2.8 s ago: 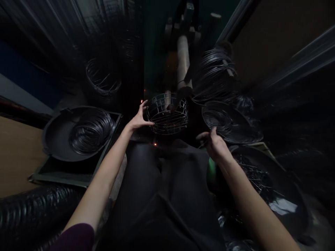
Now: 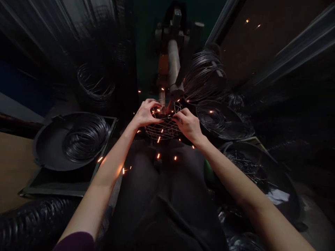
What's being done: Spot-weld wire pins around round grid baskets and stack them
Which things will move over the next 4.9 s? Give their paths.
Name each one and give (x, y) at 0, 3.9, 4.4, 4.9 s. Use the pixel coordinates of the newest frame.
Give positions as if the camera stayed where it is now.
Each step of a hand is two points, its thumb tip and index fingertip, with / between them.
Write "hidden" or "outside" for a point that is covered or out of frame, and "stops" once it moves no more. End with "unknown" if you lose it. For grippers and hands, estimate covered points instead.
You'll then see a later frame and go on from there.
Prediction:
round wire grid basket: hidden hidden (163, 175) (163, 167)
left hand: (162, 121)/(160, 106) (108, 203)/(110, 203) (152, 155)/(152, 150) (153, 146)/(153, 144)

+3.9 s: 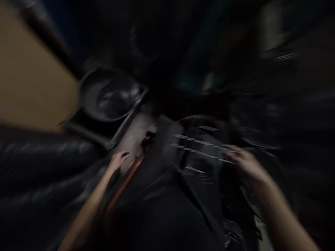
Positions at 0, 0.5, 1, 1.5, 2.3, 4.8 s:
round wire grid basket: hidden (195, 146) (197, 139) (197, 139) (201, 139) (202, 134)
thin wire ring: hidden hidden hidden (249, 86) (203, 137) hidden
left hand: (132, 154)/(132, 155) (193, 124)/(188, 122) (196, 117)/(191, 116) (195, 117)/(191, 117) (187, 119)/(186, 115) (143, 115)/(142, 115)

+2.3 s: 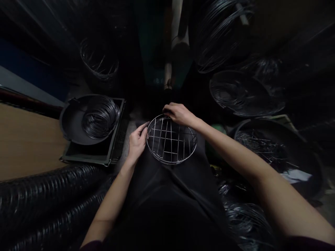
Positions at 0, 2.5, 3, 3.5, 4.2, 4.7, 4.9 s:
left hand: (148, 128)/(149, 123) (120, 133)/(121, 131) (111, 124)/(107, 124) (85, 130)/(80, 128) (155, 116)/(157, 113) (161, 120)/(162, 117) (160, 122)/(162, 118)

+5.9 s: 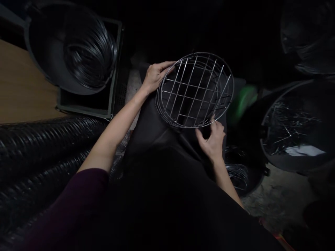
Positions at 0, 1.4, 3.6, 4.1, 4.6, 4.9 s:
round wire grid basket: (195, 91) (190, 91) (206, 75) (201, 67) (205, 56) (215, 35)
short wire pin: hidden hidden hidden (229, 103) (201, 65) (211, 42)
left hand: (171, 65)/(175, 65) (179, 62)/(180, 57) (188, 90)/(197, 31) (187, 84)/(200, 41) (189, 74)/(207, 34) (185, 62)/(210, 1)
right hand: (195, 128)/(208, 115) (215, 108)/(218, 97) (315, 91)/(299, 96) (230, 99)/(229, 98) (200, 76)/(199, 64) (211, 56)/(203, 46)

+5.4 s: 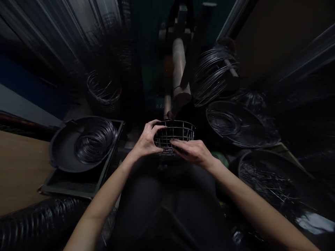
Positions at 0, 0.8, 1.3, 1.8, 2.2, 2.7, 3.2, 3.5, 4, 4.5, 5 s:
round wire grid basket: (173, 138) (169, 134) (168, 129) (168, 124) (162, 137) (173, 139) (173, 141) (174, 142) (171, 134) (168, 134) (168, 132)
short wire pin: (172, 139) (173, 128) hidden hidden hidden hidden hidden hidden hidden hidden hidden
short wire pin: hidden hidden hidden hidden hidden (194, 158) (185, 152) (176, 142) (173, 133) (172, 127) hidden
left hand: (162, 149)/(166, 128) (163, 140)/(165, 121) (165, 130)/(165, 111) (155, 131)/(144, 112) (156, 145)/(148, 122) (166, 150)/(166, 129) (166, 150)/(168, 133) (168, 153)/(168, 136) (166, 142)/(166, 125) (165, 139)/(165, 121) (165, 130)/(164, 112)
right hand: (175, 149)/(169, 144) (178, 138)/(175, 132) (179, 125)/(182, 126) (206, 135)/(195, 144) (175, 164)/(172, 159) (188, 157)/(192, 156) (183, 160)/(181, 151) (172, 151)/(172, 145) (176, 141)/(170, 135) (174, 138)/(170, 133) (178, 127)/(177, 126)

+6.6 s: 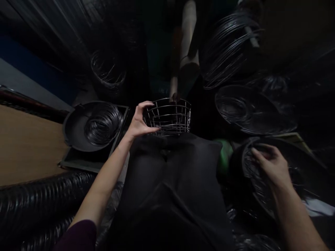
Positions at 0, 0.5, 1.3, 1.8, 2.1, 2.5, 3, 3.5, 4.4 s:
round wire grid basket: (167, 117) (174, 120) (173, 116) (172, 110) (172, 106) (172, 105) (165, 109) (167, 116) (176, 122)
short wire pin: hidden (179, 120) (177, 110) hidden hidden hidden hidden hidden hidden
left hand: (162, 128)/(152, 105) (167, 131)/(169, 113) (169, 121)/(170, 102) (168, 111)/(168, 94) (168, 106)/(168, 88) (156, 118)/(147, 93) (154, 118)/(140, 95) (158, 128)/(160, 110) (165, 132)/(170, 114)

